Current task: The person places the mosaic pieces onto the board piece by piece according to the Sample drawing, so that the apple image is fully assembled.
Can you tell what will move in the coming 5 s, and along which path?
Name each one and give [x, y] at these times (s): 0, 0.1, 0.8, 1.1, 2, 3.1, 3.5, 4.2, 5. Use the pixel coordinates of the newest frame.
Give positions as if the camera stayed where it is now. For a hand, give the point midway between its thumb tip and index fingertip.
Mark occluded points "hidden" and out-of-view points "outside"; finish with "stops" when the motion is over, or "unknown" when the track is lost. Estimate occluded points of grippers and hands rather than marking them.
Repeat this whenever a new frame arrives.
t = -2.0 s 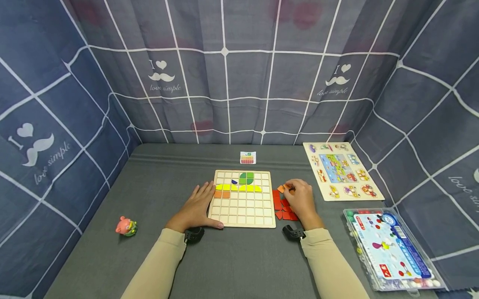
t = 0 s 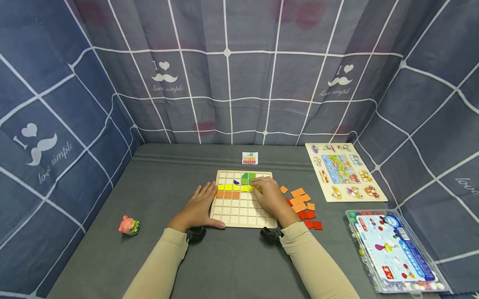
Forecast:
orange square mosaic tile: [284, 189] [284, 190] [284, 191] [284, 191] [284, 190] [248, 195] [243, 196] stops
right hand: [250, 189] [260, 187] [282, 193] [281, 193] [283, 191] [247, 197] [242, 199] [258, 192] [293, 195]

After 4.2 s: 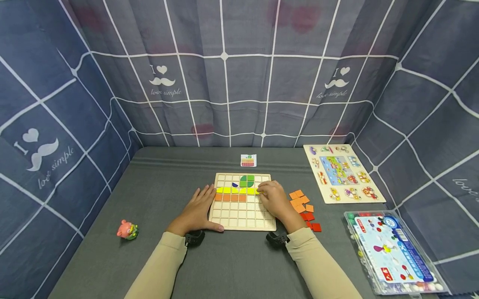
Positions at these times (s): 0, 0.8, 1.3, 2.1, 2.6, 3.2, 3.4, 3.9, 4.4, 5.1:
orange square mosaic tile: [293, 195] [292, 196] [288, 195] [250, 197] stops
right hand: [257, 194] [291, 197] [287, 196] [248, 201] [248, 201] [280, 196] [296, 196] [307, 207] stops

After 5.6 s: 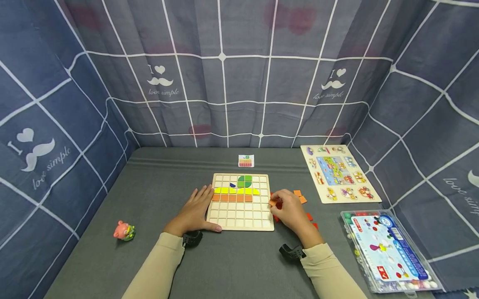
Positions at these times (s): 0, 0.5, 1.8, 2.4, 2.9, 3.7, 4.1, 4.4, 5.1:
orange square mosaic tile: [272, 203] [256, 198] stops
orange square mosaic tile: [297, 193] [297, 193] [297, 191] [295, 192] [294, 192] [278, 190] [258, 195] [240, 199] [216, 204]
right hand: [272, 206] [255, 200] [291, 189] [294, 192] [294, 192] [275, 190] [254, 195] [234, 202] [211, 207]

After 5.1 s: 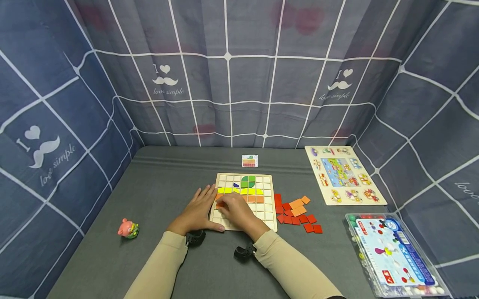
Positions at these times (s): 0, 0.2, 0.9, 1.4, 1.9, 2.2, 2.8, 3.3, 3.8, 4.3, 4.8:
orange square mosaic tile: [305, 199] [305, 199] [305, 199] [305, 200] [305, 200] [304, 199] [288, 198] [258, 200] [230, 205] stops
right hand: [215, 207] [214, 207] [249, 195] [297, 197] [304, 202] [304, 201] [289, 199] [256, 201] [227, 208] [222, 209] [234, 203]

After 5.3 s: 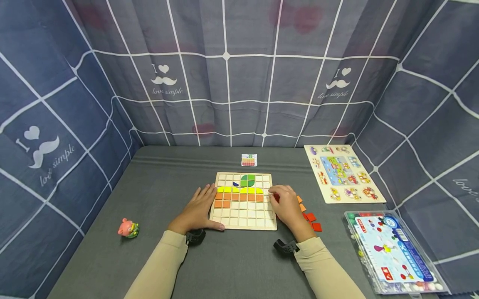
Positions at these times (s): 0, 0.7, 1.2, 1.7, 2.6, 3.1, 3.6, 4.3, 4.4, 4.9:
orange square mosaic tile: [299, 199] [297, 200] [298, 199] [299, 200] [278, 199] [249, 204] [234, 204] stops
right hand: [268, 195] [298, 200] [298, 201] [299, 201] [277, 200] [247, 207] [231, 207] [254, 203] [266, 201] [302, 209]

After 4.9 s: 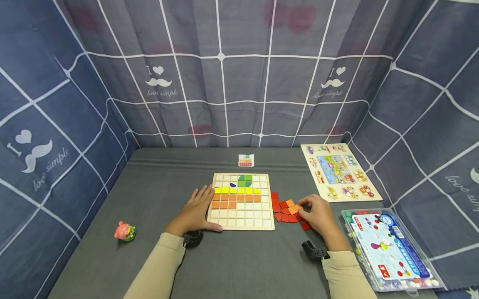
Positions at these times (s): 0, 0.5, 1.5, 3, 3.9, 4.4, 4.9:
orange square mosaic tile: [299, 207] [298, 207] [288, 203] [241, 205] stops
right hand: [299, 208] [300, 210] [292, 204] [240, 208] [291, 204] stops

